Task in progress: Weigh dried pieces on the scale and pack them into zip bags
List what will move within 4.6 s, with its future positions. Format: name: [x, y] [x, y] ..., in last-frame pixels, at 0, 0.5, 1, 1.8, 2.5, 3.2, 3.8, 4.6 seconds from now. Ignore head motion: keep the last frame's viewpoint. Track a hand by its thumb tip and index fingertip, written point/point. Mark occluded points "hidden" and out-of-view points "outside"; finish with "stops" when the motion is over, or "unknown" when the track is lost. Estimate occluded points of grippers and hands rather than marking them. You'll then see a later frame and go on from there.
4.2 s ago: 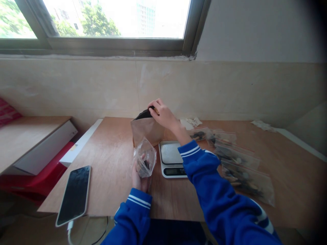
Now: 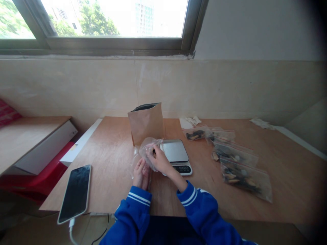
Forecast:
small bunch of dried pieces: [154, 152] [153, 152] [154, 154] [156, 151] [149, 89] [138, 92] [145, 100] hidden
right hand: [147, 151]/[146, 148] [146, 154]/[145, 150] [147, 153]/[147, 150] [150, 152]/[148, 152] [144, 83]/[143, 85] [134, 89]/[134, 90] [138, 99]/[139, 100] [143, 103]/[145, 107]

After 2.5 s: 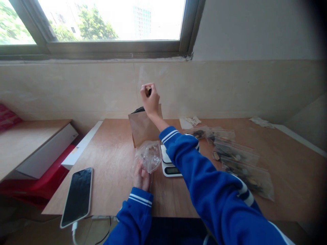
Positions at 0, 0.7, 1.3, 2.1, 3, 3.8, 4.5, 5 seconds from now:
small bunch of dried pieces: [149, 91] [139, 95] [145, 102] hidden hidden hidden hidden hidden
dark dried piece: hidden hidden hidden hidden [144, 160] [148, 152] [149, 107] hidden
right hand: [144, 85]/[143, 87] [134, 91]/[134, 92] [138, 101]/[139, 102] [144, 105]/[145, 108] [150, 132]/[148, 146] [151, 152]/[146, 150] [148, 104]/[144, 103] [162, 118]/[158, 117]

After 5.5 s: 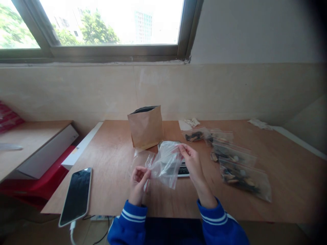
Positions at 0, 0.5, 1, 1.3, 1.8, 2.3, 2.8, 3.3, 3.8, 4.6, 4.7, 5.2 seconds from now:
clear zip bag: [166, 164] [154, 158] [138, 168] [141, 167] [146, 166] [139, 166] stops
clear zip bag with red seal: [195, 135] [195, 135] [195, 135] [197, 136] [207, 138] [197, 177] [180, 166] [177, 172] [175, 174] [167, 161] [165, 159] [159, 159]
bunch of tan and black dried slices: hidden hidden hidden hidden hidden [196, 181] hidden hidden hidden [165, 151] [161, 150] [158, 155]
left hand: [150, 172]/[147, 171] [142, 173]/[139, 169] [124, 172]/[125, 169] [136, 165]/[136, 158] [142, 169]/[140, 158] [179, 172]/[181, 167] [189, 182]/[186, 179] [180, 173]/[179, 182] [174, 171]/[172, 182] [154, 153]/[165, 155] [151, 151]/[160, 154] [149, 155]/[154, 152]
right hand: [179, 145]/[173, 148] [162, 175]/[167, 167] [192, 143]/[192, 137] [188, 141]/[189, 136] [213, 141]/[212, 139] [215, 160]/[209, 160] [180, 173]/[182, 180] [176, 176]/[174, 184] [182, 171]/[182, 183] [179, 153]/[183, 166] [176, 153]/[184, 163] [159, 156]/[157, 146]

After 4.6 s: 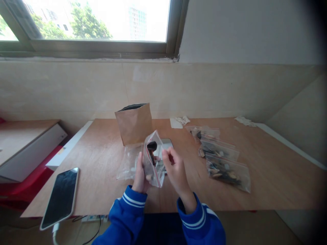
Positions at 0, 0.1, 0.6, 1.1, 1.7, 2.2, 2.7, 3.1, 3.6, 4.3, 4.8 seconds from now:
clear zip bag with red seal: [154, 159] [152, 157] [147, 157] [143, 159] [142, 159] [142, 156] stops
bunch of tan and black dried slices: [152, 149] [149, 149] [148, 153] [145, 155] [147, 158] [151, 152] [151, 149] [147, 154] [144, 105] [133, 109] [133, 107]
handful of dark and tan dried pieces: hidden hidden hidden hidden hidden [141, 165] [141, 163] [140, 166] [143, 159] stops
left hand: [142, 151]/[153, 153] [139, 150]/[148, 152] [138, 154]/[144, 150] [141, 156]/[142, 152] [139, 156]/[143, 153] [138, 155]/[144, 151] [137, 155]/[143, 152] [136, 156]/[142, 154] [136, 157]/[138, 155] stops
right hand: [164, 151]/[168, 163] [163, 150]/[170, 160] [147, 154]/[146, 144] [140, 156]/[139, 152] [142, 159]/[143, 152] [146, 151]/[148, 148] [145, 149]/[148, 146] [142, 154]/[140, 150] [139, 105]/[139, 98] [128, 110]/[126, 109] [127, 110]/[130, 110]

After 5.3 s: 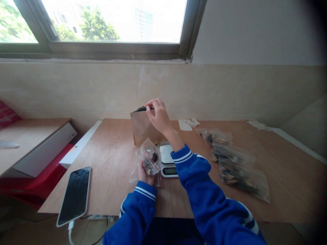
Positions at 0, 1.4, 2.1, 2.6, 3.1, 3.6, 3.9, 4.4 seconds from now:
clear zip bag with red seal: [150, 157] [157, 152] [157, 153] [157, 154] [151, 152] stops
handful of dark and tan dried pieces: [153, 160] [162, 151] [159, 153] [159, 154] [165, 146] [155, 105] [155, 105] [154, 110]
right hand: [148, 107]/[146, 108] [159, 150]/[156, 147] [154, 159]/[154, 146] [152, 156]/[152, 150] [162, 143]/[160, 141] [151, 105]/[148, 103] [152, 105]/[150, 105] [149, 114]/[146, 112]

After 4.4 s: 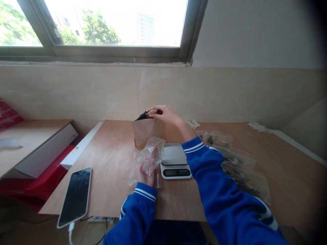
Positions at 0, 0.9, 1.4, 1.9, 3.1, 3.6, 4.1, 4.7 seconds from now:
clear zip bag with red seal: [152, 155] [153, 158] [153, 158] hidden [174, 162] [165, 175] [145, 163] [148, 163]
right hand: [150, 116]/[147, 113] [152, 124]/[153, 124] [149, 130]/[149, 128] [147, 128]/[145, 128] [184, 145]/[182, 144] [169, 173]/[169, 162] [210, 164]/[207, 160] [235, 184]/[236, 176]

